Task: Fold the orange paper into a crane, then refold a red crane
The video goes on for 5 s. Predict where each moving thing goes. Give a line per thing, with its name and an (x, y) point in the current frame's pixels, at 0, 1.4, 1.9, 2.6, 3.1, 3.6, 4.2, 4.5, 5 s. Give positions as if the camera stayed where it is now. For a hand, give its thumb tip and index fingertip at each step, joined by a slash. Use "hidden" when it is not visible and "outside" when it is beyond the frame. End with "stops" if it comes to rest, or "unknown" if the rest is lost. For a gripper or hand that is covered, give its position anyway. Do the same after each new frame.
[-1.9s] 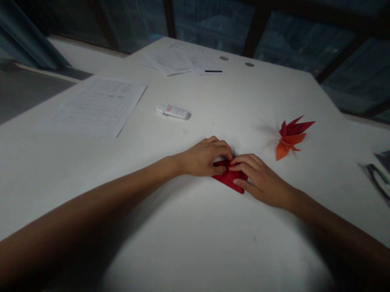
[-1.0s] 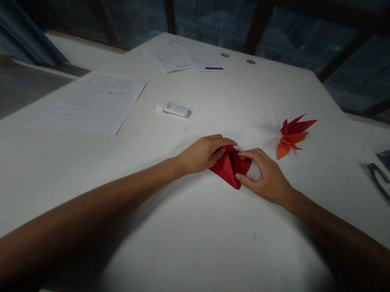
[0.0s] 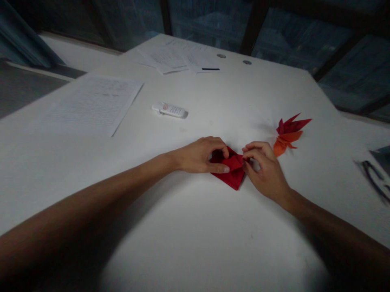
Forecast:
red origami paper: (232, 168) (224, 169) (224, 168) (223, 167) (225, 168) (224, 167) (222, 164) (224, 166) (224, 168)
left hand: (228, 171)/(228, 161) (228, 149)/(216, 157) (230, 145)/(214, 153) (216, 146)/(227, 131) (219, 168)/(222, 161) (222, 155)/(214, 154) (221, 154)/(221, 148) (212, 161)/(219, 161) (214, 160)/(207, 157)
right hand: (246, 160)/(243, 161) (242, 169)/(238, 154) (235, 182)/(226, 170) (236, 178)/(236, 181) (237, 178)/(241, 185) (237, 178)/(243, 186) (231, 181)/(225, 174) (230, 181)/(226, 164) (234, 178)/(231, 173)

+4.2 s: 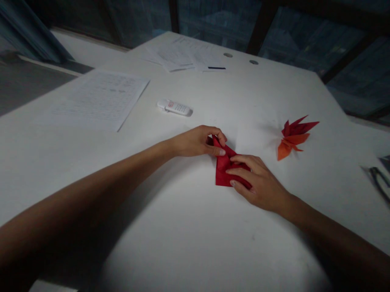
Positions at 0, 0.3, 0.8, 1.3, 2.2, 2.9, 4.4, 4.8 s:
red origami paper: (225, 164) (227, 166) (227, 168) (223, 162) (218, 169) (227, 159) (223, 169) (226, 174)
left hand: (225, 153)/(224, 148) (215, 160)/(222, 160) (217, 159)/(211, 156) (222, 148)/(225, 127) (225, 155)/(232, 142) (228, 151)/(223, 146) (223, 159)/(225, 153) (226, 168)/(230, 154)
right hand: (233, 181)/(227, 173) (233, 181)/(229, 164) (237, 178)/(234, 173) (231, 184)/(223, 169) (232, 190)/(223, 181) (240, 165)/(242, 155) (240, 189)/(228, 190) (238, 168)/(239, 159)

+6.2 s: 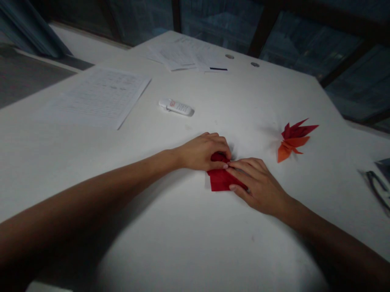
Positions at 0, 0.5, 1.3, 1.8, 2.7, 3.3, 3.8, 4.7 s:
red origami paper: (222, 176) (222, 173) (230, 168) (229, 168) (228, 158) (230, 165) stops
left hand: (228, 166)/(230, 161) (222, 157)/(230, 161) (231, 170)/(223, 172) (221, 166)/(231, 166) (227, 162)/(226, 149) (230, 166)/(232, 161) (227, 161)/(228, 161) (223, 153)/(237, 143)
right hand: (231, 186)/(226, 170) (233, 186)/(229, 181) (240, 171)/(239, 172) (240, 170)/(236, 167) (236, 177)/(226, 168) (235, 178)/(227, 167) (239, 176)/(232, 169) (243, 170)/(241, 157)

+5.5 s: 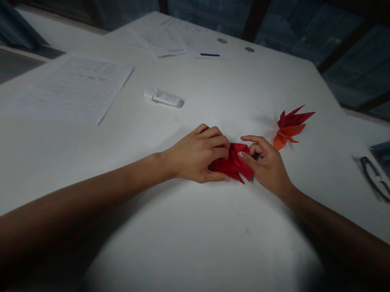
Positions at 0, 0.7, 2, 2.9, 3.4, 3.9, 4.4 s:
red origami paper: (233, 162) (231, 151) (232, 150) (232, 150) (227, 157) (228, 159) (232, 166)
left hand: (229, 178)/(225, 161) (217, 161)/(221, 165) (218, 146)/(214, 146) (225, 142)/(217, 148) (228, 145)/(218, 149) (222, 146)/(216, 151) (227, 153)/(240, 133)
right hand: (240, 153)/(241, 139) (248, 148)/(244, 138) (242, 151)/(243, 142) (236, 158)/(246, 143) (235, 167)/(235, 155) (246, 168)/(239, 150) (237, 162)/(238, 153)

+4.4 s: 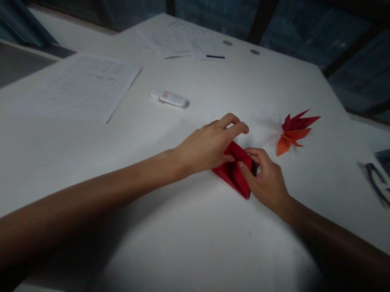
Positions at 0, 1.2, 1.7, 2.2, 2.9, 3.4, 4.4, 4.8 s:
red origami paper: (235, 167) (224, 162) (220, 162) (217, 160) (217, 162) (218, 165) (219, 169) (219, 170)
left hand: (231, 154)/(245, 135) (219, 142)/(222, 131) (215, 147)/(223, 136) (214, 134)/(216, 133) (220, 136)/(219, 136) (218, 154)/(223, 145) (219, 160)/(218, 159) (210, 159)/(216, 164)
right hand: (241, 164)/(242, 155) (244, 176)/(226, 170) (241, 177)/(226, 173) (227, 200)/(223, 180) (228, 186)/(221, 181) (229, 184)/(227, 185) (238, 167)/(237, 168) (241, 172)/(223, 167)

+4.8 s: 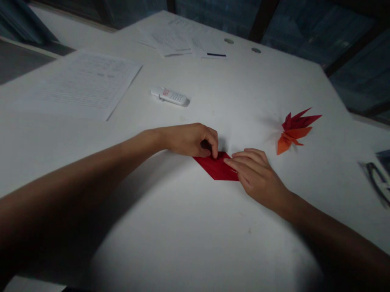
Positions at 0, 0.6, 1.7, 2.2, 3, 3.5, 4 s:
red origami paper: (219, 167) (221, 168) (226, 165) (228, 165) (230, 159) (234, 151) (231, 154)
left hand: (210, 155)/(216, 161) (216, 179)/(218, 172) (221, 166)/(222, 159) (221, 166)/(226, 156) (225, 163)/(232, 145) (225, 148)/(239, 135) (222, 149)/(233, 147)
right hand: (240, 169)/(222, 164) (230, 179)/(225, 174) (231, 167)/(230, 159) (236, 160)/(236, 160) (239, 159)/(236, 159) (247, 160)/(240, 159) (245, 162)/(237, 164)

